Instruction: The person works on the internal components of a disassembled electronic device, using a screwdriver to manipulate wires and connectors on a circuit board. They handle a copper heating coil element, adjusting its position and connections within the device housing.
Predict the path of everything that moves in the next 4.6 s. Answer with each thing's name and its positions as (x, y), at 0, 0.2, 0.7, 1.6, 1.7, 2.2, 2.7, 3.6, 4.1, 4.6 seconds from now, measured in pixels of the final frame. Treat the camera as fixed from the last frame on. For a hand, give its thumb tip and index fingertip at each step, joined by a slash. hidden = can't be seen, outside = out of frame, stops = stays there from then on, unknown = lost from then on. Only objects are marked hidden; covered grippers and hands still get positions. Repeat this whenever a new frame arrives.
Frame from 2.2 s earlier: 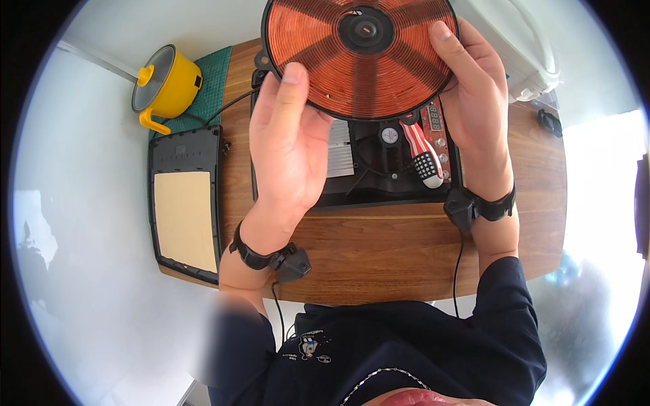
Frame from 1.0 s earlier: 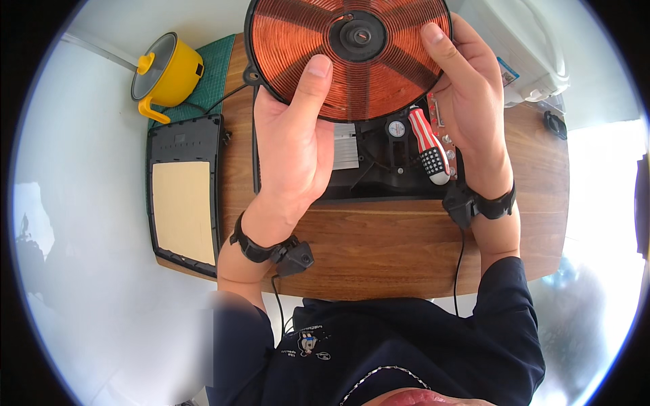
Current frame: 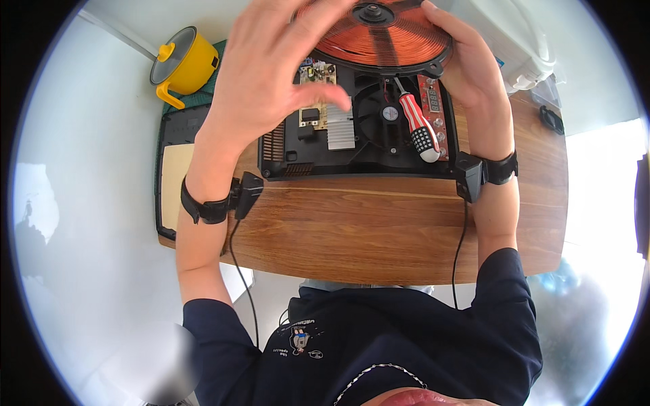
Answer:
round copper induction coil: (372, 20) (366, 17) (349, 18) (326, 48) (319, 46) (307, 49) (267, 58) hidden hidden (271, 79)
left hand: (355, 50)/outside (327, 40)/(335, 4) (303, 44)/(319, 24) (279, 60)/(295, 51) (275, 60)/(289, 48) (262, 61)/(276, 50) (245, 38)/(250, 26) (265, 38)/(262, 44) (264, 43)/(261, 52) (262, 47)/(260, 51)
right hand: (435, 3)/(403, 5) outside (385, 27)/(402, 16) (375, 44)/(372, 31) (377, 45)/(369, 32) (361, 51)/(356, 37) (354, 49)/(344, 38) (326, 53)/(324, 47) stops

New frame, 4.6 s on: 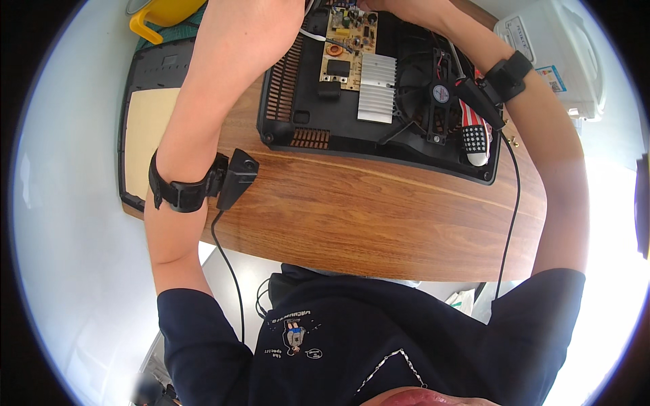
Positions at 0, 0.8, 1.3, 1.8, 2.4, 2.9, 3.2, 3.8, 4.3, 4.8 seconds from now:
round copper induction coil: (313, 5) (308, 1) (305, 8) (305, 9) (306, 11) outside (312, 1) outside outside (364, 5)
left hand: outside outside outside outside outside outside outside outside (398, 17)/outside (354, 28)/outside
right hand: (367, 4)/outside (367, 4)/(364, 1) (371, 2)/outside (370, 6)/(371, 1) (371, 5)/outside (371, 7)/(370, 0) (368, 7)/outside outside outside outside

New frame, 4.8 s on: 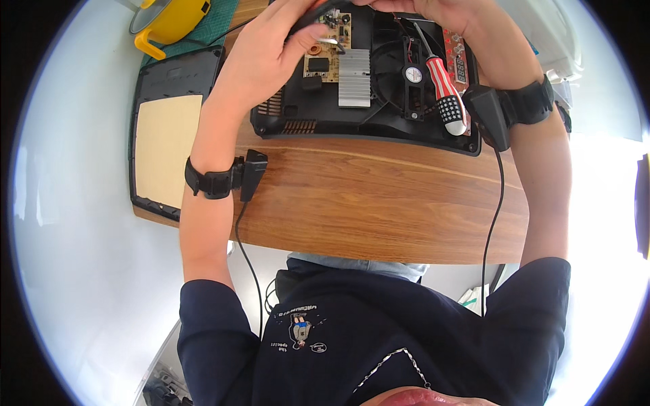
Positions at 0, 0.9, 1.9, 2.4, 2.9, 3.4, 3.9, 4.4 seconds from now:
round copper induction coil: (330, 6) (356, 7) (372, 13) (363, 17) (363, 16) (357, 22) (347, 30) (341, 34)
left hand: (322, 26)/outside (281, 2)/(301, 8) (316, 22)/(322, 24) (309, 15)/(318, 23) (305, 10)/(317, 11) (300, 12)/(308, 12) (305, 18)/(309, 18) (296, 29)/(277, 19)
right hand: outside outside outside outside (353, 68)/(359, 48) (343, 62)/(350, 55) (345, 66)/(344, 54) (342, 69)/(343, 57)

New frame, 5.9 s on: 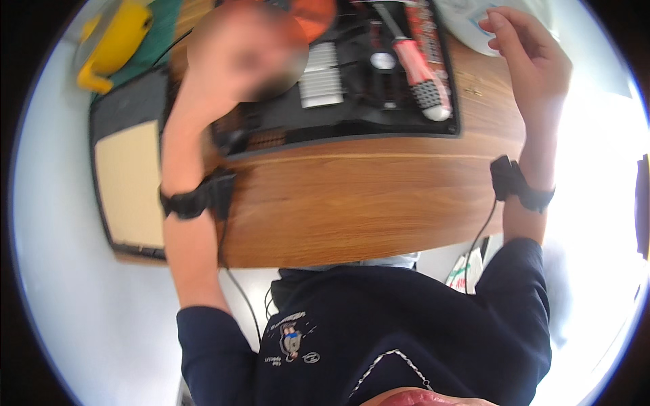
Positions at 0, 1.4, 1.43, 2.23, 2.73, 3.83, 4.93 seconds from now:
round copper induction coil: (300, 17) (275, 13) stops
stars-and-stripes screwdriver: (415, 66) (415, 66) (415, 66) (415, 66) (419, 52) (421, 63) (417, 13)
small brass screw: hidden hidden hidden (388, 66) (311, 29) (303, 29) (277, 18)
left hand: (276, 60)/(279, 44) (266, 63)/(270, 52) (268, 62)/(272, 52) (367, 93)/(383, 42) (316, 40)/(311, 19) (305, 34)/(295, 23) (281, 28)/(271, 16)
right hand: (487, 24)/(490, 13) (488, 91)/(489, 89) (490, 90)/(491, 87) (410, 62)/(381, 66) (391, 48)/(400, 28) (446, 78)/(432, 46) (493, 7)/outside

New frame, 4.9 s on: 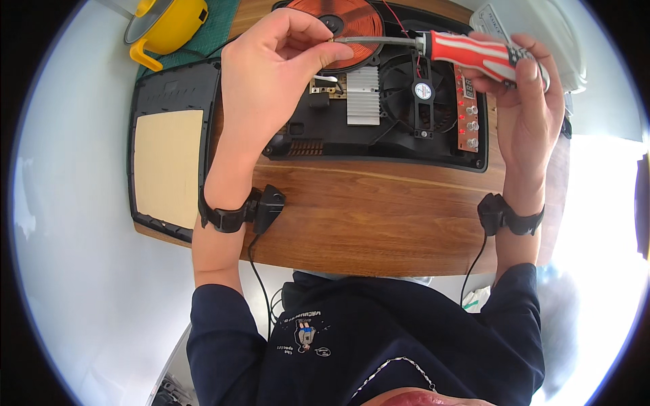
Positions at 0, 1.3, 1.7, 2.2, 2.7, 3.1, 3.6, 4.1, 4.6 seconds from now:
stars-and-stripes screwdriver: (457, 50) (344, 59) (360, 52) (366, 51) (403, 48) (429, 45) (428, 50) (416, 55) (396, 62)
small brass screw: (332, 40) hidden hidden hidden hidden (345, 90) (345, 94) (339, 100) (329, 105)
left hand: (335, 49)/(327, 37) (338, 83)/(325, 75) (336, 78)/(330, 75) (338, 85)/(331, 79) (336, 70)/(335, 67) stops
right hand: (525, 54)/(500, 31) (307, 20)/outside outside outside outside/(442, 5) outside/(462, 9) outside/(466, 13) outside/(451, 13) (397, 6)/(424, 11)

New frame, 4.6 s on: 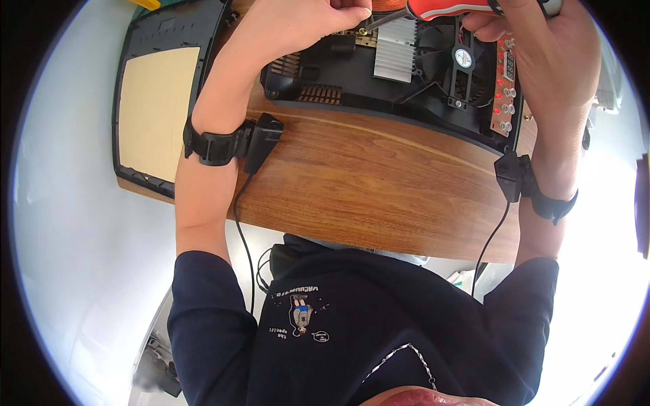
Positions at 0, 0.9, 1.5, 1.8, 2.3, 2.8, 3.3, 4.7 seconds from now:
stars-and-stripes screwdriver: (449, 6) outside outside outside outside outside outside outside
small brass screw: (364, 31) (353, 32) (349, 31) (347, 32) (341, 26) (354, 26) (353, 27) (360, 41)
left hand: (366, 12)/(364, 4) (369, 16)/(367, 9) (367, 17)/(364, 10) (368, 15)/(364, 8) (354, 13)/(361, 2) (352, 13)/(347, 7) (353, 11)/(350, 7) (345, 13)/(346, 9)

